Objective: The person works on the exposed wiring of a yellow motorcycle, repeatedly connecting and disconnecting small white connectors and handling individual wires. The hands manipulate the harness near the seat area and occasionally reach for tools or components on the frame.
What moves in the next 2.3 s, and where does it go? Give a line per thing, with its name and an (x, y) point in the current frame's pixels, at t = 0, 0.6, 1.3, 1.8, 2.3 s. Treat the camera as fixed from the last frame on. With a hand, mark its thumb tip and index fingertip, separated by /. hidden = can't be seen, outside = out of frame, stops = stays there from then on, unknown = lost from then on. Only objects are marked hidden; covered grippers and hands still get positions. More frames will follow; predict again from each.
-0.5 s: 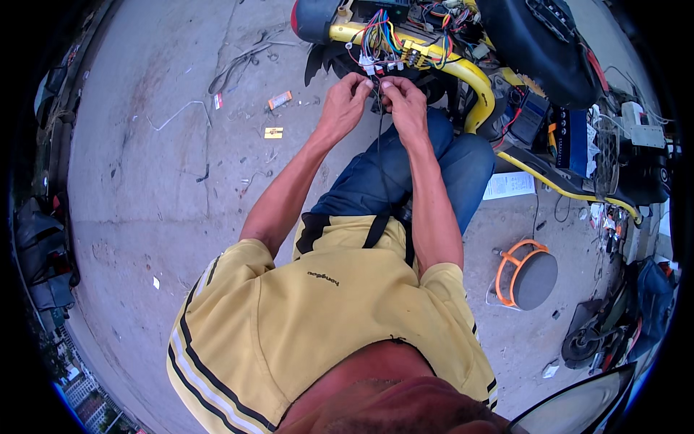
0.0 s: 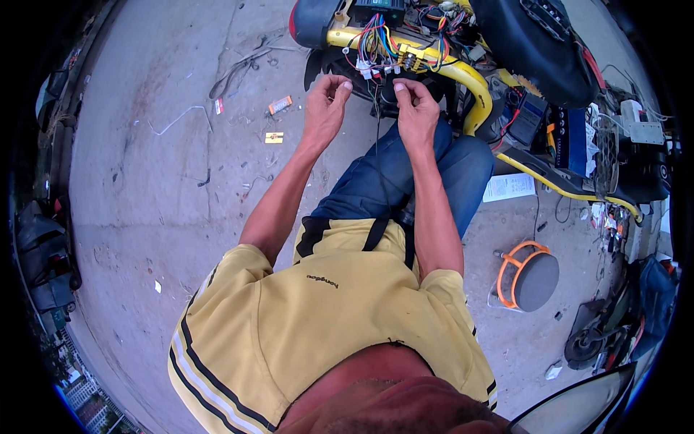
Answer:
left hand: (349, 84)/(348, 84) (362, 80)/(362, 61) (365, 72)/(367, 56) stops
right hand: (398, 84)/(396, 82) (389, 76)/(389, 72) (389, 76)/(389, 72) (393, 89)/(393, 86) (408, 113)/(410, 108)

